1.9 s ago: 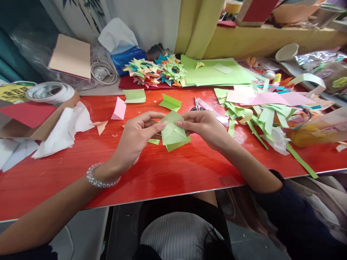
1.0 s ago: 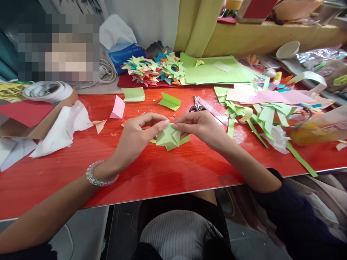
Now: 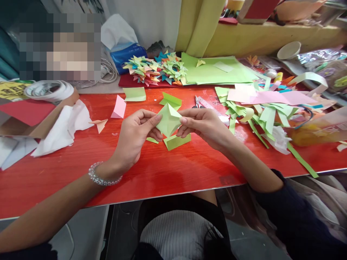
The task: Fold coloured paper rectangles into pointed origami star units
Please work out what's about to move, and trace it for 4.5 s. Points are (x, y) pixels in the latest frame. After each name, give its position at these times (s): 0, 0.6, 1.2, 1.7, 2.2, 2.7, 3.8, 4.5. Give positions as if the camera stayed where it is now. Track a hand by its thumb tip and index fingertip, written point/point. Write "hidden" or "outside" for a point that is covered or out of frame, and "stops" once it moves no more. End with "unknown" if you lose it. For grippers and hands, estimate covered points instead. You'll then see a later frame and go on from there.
pale green origami paper: (169, 120) (174, 122) (168, 128) (172, 123) (169, 127) (171, 123) (174, 124) (173, 118)
left hand: (164, 115)/(160, 120) (166, 120)/(167, 114) (158, 119)/(167, 119) (168, 123)/(170, 119) (171, 127)/(169, 118) (171, 124)/(167, 126) (171, 126)/(171, 127) (167, 125)/(171, 123)
right hand: (178, 118)/(170, 120) (181, 118)/(173, 113) (173, 130)/(171, 123) (168, 134)/(168, 124) (170, 130)/(170, 128) (173, 124)/(172, 129) (174, 123)/(171, 122) (178, 123)/(171, 126)

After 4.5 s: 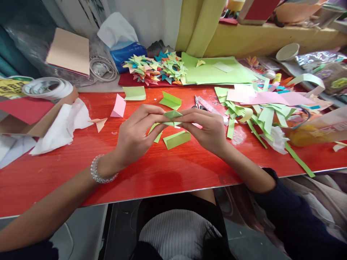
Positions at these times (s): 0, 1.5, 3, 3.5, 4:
pale green origami paper: (173, 117) (163, 136) (172, 122) (173, 118) (173, 121)
left hand: (167, 125)/(171, 122) (170, 122)/(164, 130) (166, 122)/(170, 117) (165, 123)/(172, 118) (172, 123)/(169, 118)
right hand: (178, 123)/(172, 125) (168, 134)/(171, 138) (179, 119)/(175, 118) (178, 117)/(178, 115) (174, 121)/(173, 122)

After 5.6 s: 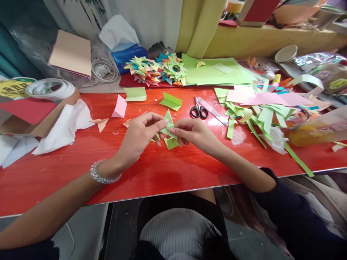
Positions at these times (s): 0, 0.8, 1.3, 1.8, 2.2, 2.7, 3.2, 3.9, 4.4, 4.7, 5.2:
pale green origami paper: (168, 124) (170, 126) (173, 116) (173, 118) (175, 119) (174, 120) (171, 128) (168, 128) (165, 139) (164, 140) (166, 131)
left hand: (169, 120)/(167, 126) (176, 133)/(180, 119) (171, 127)/(171, 107) (169, 125)/(173, 112) (170, 125)/(172, 118) (169, 125)/(173, 119) (172, 131)/(180, 121) (174, 131)/(170, 130) (174, 131)/(168, 137) (174, 130)/(167, 139) (170, 124)/(162, 134)
right hand: (167, 132)/(173, 139) (173, 128)/(171, 137) (175, 125)/(171, 130) (177, 123)/(170, 127) (179, 124)/(171, 128) (178, 125)/(171, 129) (174, 128)/(168, 134) (169, 134)/(171, 143) (168, 140)/(168, 147) (167, 143)/(172, 151) (166, 134)/(174, 144)

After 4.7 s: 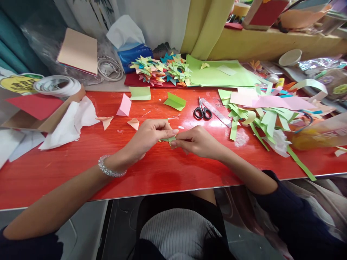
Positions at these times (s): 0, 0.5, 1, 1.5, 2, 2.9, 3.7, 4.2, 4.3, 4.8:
pale green origami paper: (170, 139) (173, 129) (145, 104) (150, 111) stops
bright green paper rectangle: (178, 141) (178, 141) (180, 142) (180, 131) (176, 129) (186, 133) (185, 137) (184, 139) (184, 139) (181, 134)
left hand: (179, 129)/(172, 138) (175, 124)/(167, 133) (144, 101)/(143, 102) (153, 96)/(154, 98) (169, 118)/(168, 113) (171, 131)/(182, 124) (181, 129)/(176, 136) (182, 129)/(177, 136) (182, 129)/(176, 136) (177, 124)/(174, 130)
right hand: (172, 142)/(176, 150) (171, 133)/(178, 143) (183, 141)/(181, 141) (188, 128)/(181, 134) (180, 122)/(176, 120) (184, 117)/(180, 121) (181, 122)/(179, 125) (180, 122)/(178, 126) (180, 122)/(178, 125) (185, 121)/(177, 116)

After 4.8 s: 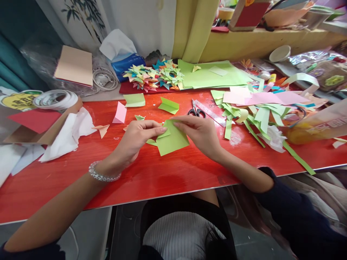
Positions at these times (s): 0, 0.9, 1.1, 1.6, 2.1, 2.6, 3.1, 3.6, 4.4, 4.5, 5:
bright green paper rectangle: (172, 138) (167, 144) (168, 144) (167, 147) (167, 152) (158, 106) (174, 125) (172, 134) (173, 139) stops
left hand: (168, 128)/(166, 134) (168, 133)/(163, 140) (169, 135)/(163, 141) (168, 137)/(164, 143) (170, 134)/(165, 140) (144, 107)/(145, 110) (164, 124)/(164, 123) (165, 123)/(167, 127) (168, 126)/(170, 132) stops
right hand: (177, 124)/(169, 120) (170, 133)/(164, 132) (169, 135)/(166, 135) (169, 140)/(171, 142) (167, 144)/(173, 149) (173, 118)/(167, 123) (175, 120)/(168, 119) (175, 128)/(165, 123) (172, 132)/(167, 134) (174, 125)/(168, 133) (172, 132)/(166, 134)

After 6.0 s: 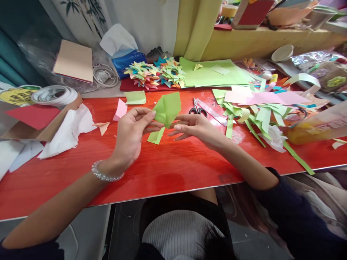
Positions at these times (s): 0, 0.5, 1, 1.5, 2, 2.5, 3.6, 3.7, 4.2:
bright green paper rectangle: (167, 110) (171, 122) (174, 126) (176, 130) (174, 132) (174, 133) stops
left hand: (156, 111)/(152, 113) (172, 127)/(167, 126) (170, 124)/(166, 122) (165, 123)/(169, 119) (166, 123)/(169, 120) (171, 124)/(170, 122) (172, 123)/(175, 126) (171, 123)/(174, 127) (173, 126)/(171, 131)
right hand: (174, 124)/(170, 123) (173, 127)/(173, 128) (176, 124)/(172, 120) (179, 119)/(173, 117) (179, 122)/(174, 119) (180, 122)/(173, 123) (173, 130)/(171, 133) (173, 132)/(174, 136) (172, 134)/(176, 139)

